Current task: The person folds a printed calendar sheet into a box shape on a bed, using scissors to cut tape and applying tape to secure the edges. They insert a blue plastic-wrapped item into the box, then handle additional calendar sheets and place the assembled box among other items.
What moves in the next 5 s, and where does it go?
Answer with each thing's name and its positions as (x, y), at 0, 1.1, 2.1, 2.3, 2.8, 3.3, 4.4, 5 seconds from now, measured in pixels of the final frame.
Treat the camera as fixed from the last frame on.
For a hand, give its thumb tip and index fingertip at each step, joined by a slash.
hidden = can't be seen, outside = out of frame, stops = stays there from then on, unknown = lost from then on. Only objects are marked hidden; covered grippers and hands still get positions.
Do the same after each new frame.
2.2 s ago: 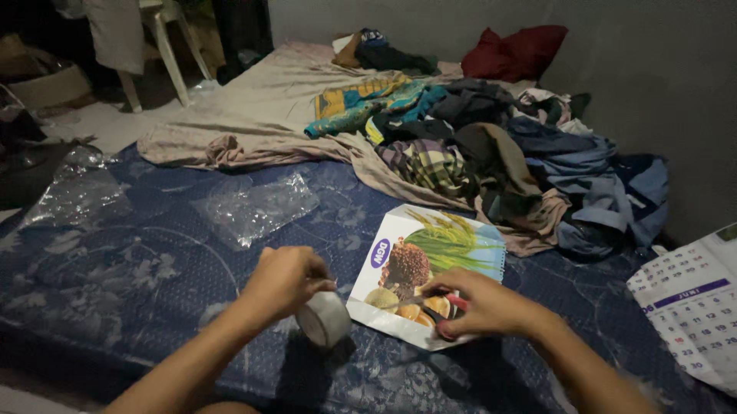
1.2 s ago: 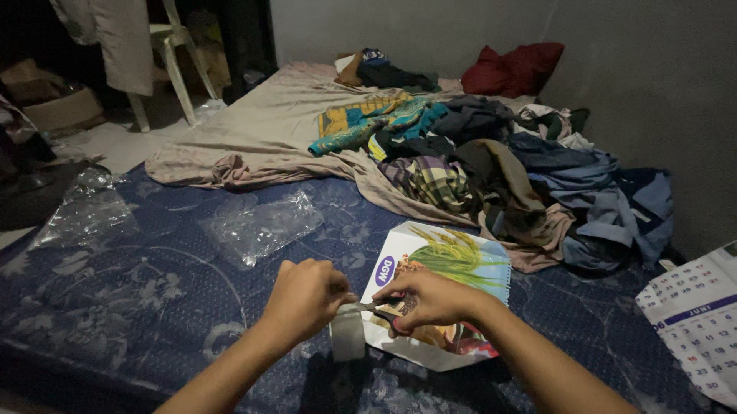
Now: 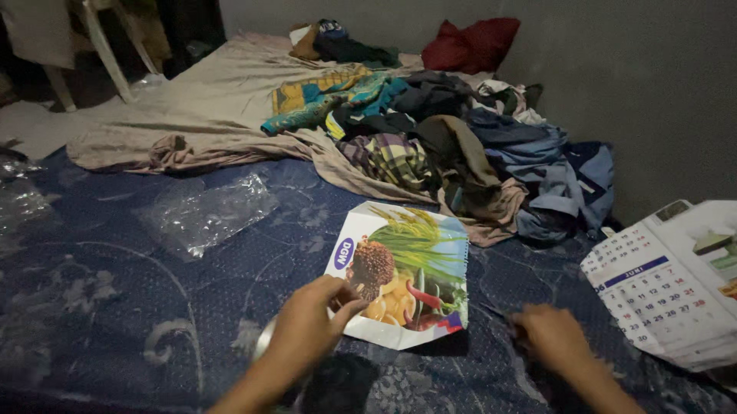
roll of clear tape: (265, 343) (265, 343) (265, 343) (287, 362) (281, 362) (289, 359) (280, 383) (281, 400)
pink-handled scissors: (510, 323) (510, 332) (496, 318) (506, 318) (504, 322) (504, 323) (375, 354) (321, 375)
left hand: (364, 308)/(353, 305) (420, 317)/(420, 308) (421, 335)/(412, 291) (306, 326)/(301, 308) (261, 384)/(281, 367) (290, 365)/(296, 359) (290, 344)/(285, 332) (295, 349)/(292, 344)
right hand: (520, 337)/(511, 325) (426, 342)/(426, 339) (501, 333)/(501, 314) (512, 331)/(512, 314) (516, 330)/(522, 316) (508, 337)/(514, 319) (402, 373)/(381, 329) (353, 375)/(329, 340)

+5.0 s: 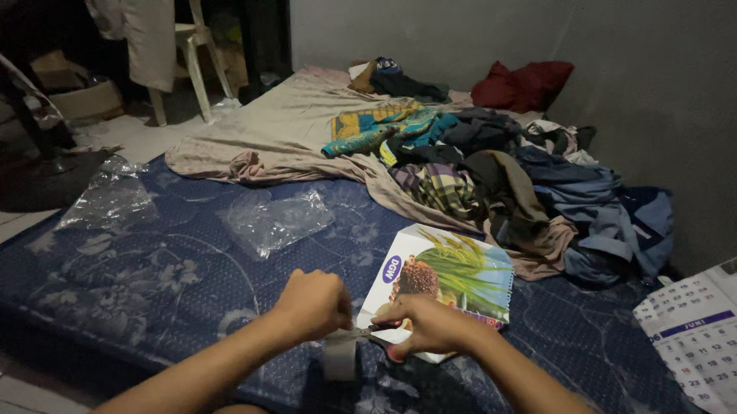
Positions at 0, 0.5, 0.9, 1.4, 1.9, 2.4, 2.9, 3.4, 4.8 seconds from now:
roll of clear tape: (340, 355) (361, 361) stops
pink-handled scissors: (378, 336) (416, 322) (530, 342) (555, 365) stops
folded calendar package with DGW logo: (441, 287) (441, 287) (441, 287) (449, 297) (454, 293) (457, 298) (459, 300) (457, 301) (450, 297)
left hand: (345, 326)/(342, 322) (371, 271)/(364, 265) (375, 264)/(367, 259) (403, 265)/(395, 262) (427, 281)/(423, 276) (408, 304)/(409, 299) (412, 303)/(408, 302) (406, 314)/(410, 309) (406, 367)/(402, 301)
right hand: (395, 358)/(374, 325) (427, 346)/(416, 313) (535, 352)/(533, 338) (377, 349)/(386, 342) (406, 339)/(409, 335) (411, 338)/(405, 339) (414, 326)/(414, 343) (414, 320)/(413, 346) (462, 377)/(466, 329)

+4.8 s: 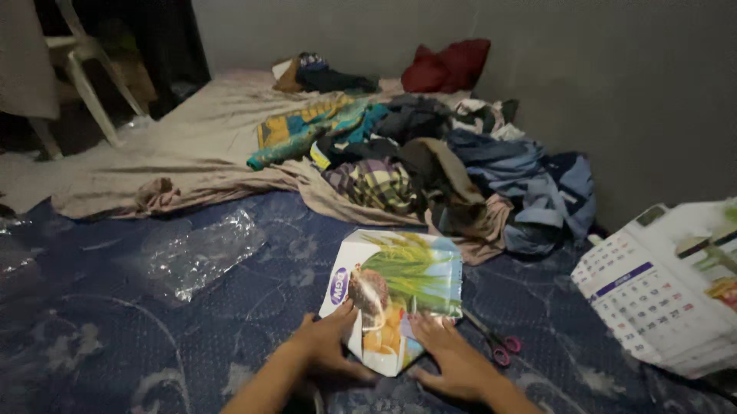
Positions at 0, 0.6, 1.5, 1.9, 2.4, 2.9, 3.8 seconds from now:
folded calendar package with DGW logo: (394, 296) (388, 262) (403, 247) (413, 210) (374, 208) (407, 254) (510, 226)
left hand: (361, 376)/(351, 308) (326, 248)/(335, 233) (329, 258)/(332, 259) (396, 263)/(347, 208) (412, 322)/(387, 256) (331, 277)/(352, 260) (408, 222)/(400, 216)
right hand: (419, 371)/(417, 323) (429, 239)/(425, 214) (466, 256)/(467, 248) (461, 242)/(470, 235) (381, 304)/(370, 262) (541, 213)/(566, 189) (562, 267)/(557, 273)

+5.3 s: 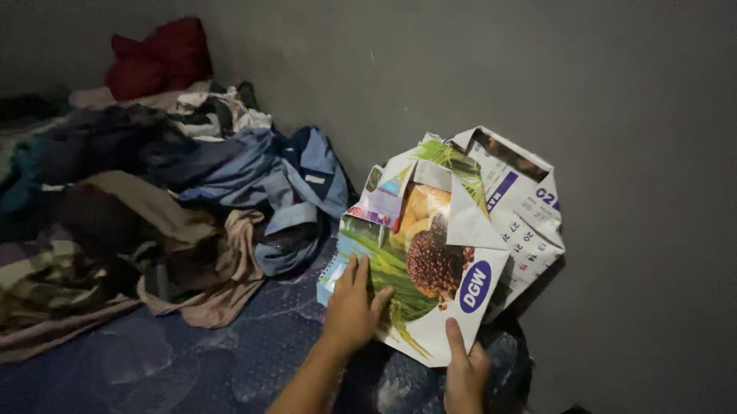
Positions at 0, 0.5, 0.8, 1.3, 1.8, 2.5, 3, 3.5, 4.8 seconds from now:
folded calendar package with DGW logo: (415, 262) (415, 273) (362, 271) outside outside hidden hidden outside outside
left hand: (389, 289)/(361, 254) (351, 290)/(307, 274) (274, 281)/(272, 279) outside outside outside outside outside (172, 317)/(166, 315)
right hand: (451, 323)/(446, 319) (452, 327)/(447, 326) (434, 315)/(433, 306) (229, 270)/(235, 258) (25, 342)/(48, 334) outside outside/(14, 221) (84, 323)/(88, 296) (283, 295)/(299, 275)

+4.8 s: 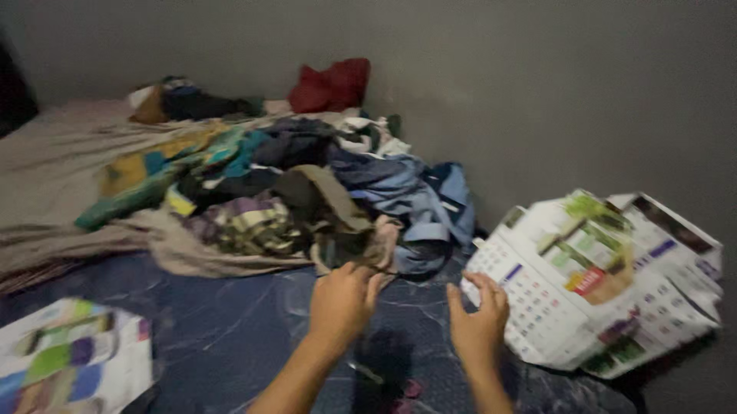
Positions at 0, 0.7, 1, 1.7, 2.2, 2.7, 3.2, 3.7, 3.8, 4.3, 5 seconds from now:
folded calendar package with June page: (564, 282) (574, 269) (591, 277) (310, 248) (68, 296) hidden hidden (7, 300) outside (145, 367) (73, 279)
left hand: (380, 278)/(370, 275) (485, 257)/(470, 247) (485, 258)/(469, 247) (193, 280)/(188, 262) (116, 276)/(57, 255) (270, 296)/(100, 239) (123, 254)/(152, 252) (36, 243)/(81, 232) (27, 249)/(82, 232) (104, 280)/(137, 275) (79, 249)/(104, 225)
right hand: (450, 287)/(466, 275) (572, 329)/(623, 338) (591, 343)/(623, 342) (412, 232)/(399, 211) (305, 235)/(314, 206) (244, 288)/(198, 264) (235, 282)/(264, 196) (349, 200)/(341, 193) (350, 199)/(342, 193) (342, 223)/(333, 225) (350, 212)/(343, 203)

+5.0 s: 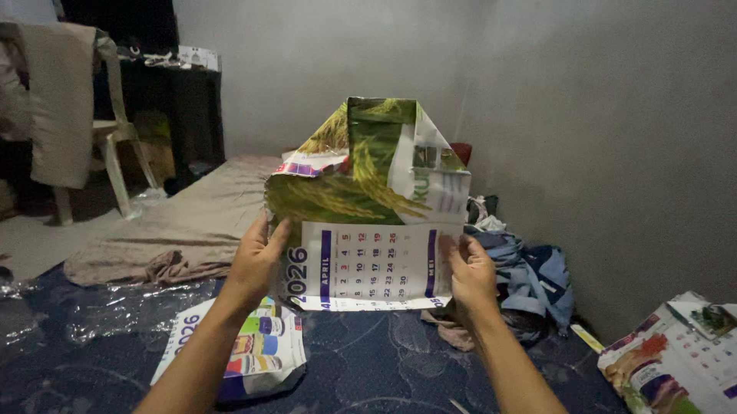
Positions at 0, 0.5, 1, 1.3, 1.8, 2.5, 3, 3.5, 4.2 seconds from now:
folded calendar package with June page: (368, 209) (350, 318) (347, 352) (341, 346) stops
folded calendar package with March page: (677, 359) (677, 359) (677, 359) (677, 359) (677, 359) (682, 368) (623, 339) (467, 247) (353, 224)
left hand: (288, 222)/(299, 212) (294, 317)/(278, 311) (293, 349)/(277, 330) (351, 311)/(327, 287) (548, 322)/(531, 296) (591, 342)/(588, 311) (531, 305)/(522, 297) (378, 249)/(383, 253) (289, 255)/(257, 227)
right hand: (450, 242)/(444, 236) (405, 322)/(403, 323) (396, 346)/(393, 353) (402, 341)/(427, 321) (573, 349)/(642, 352) outside (667, 408)/(671, 406) (532, 287)/(530, 276) (413, 242)/(419, 231)

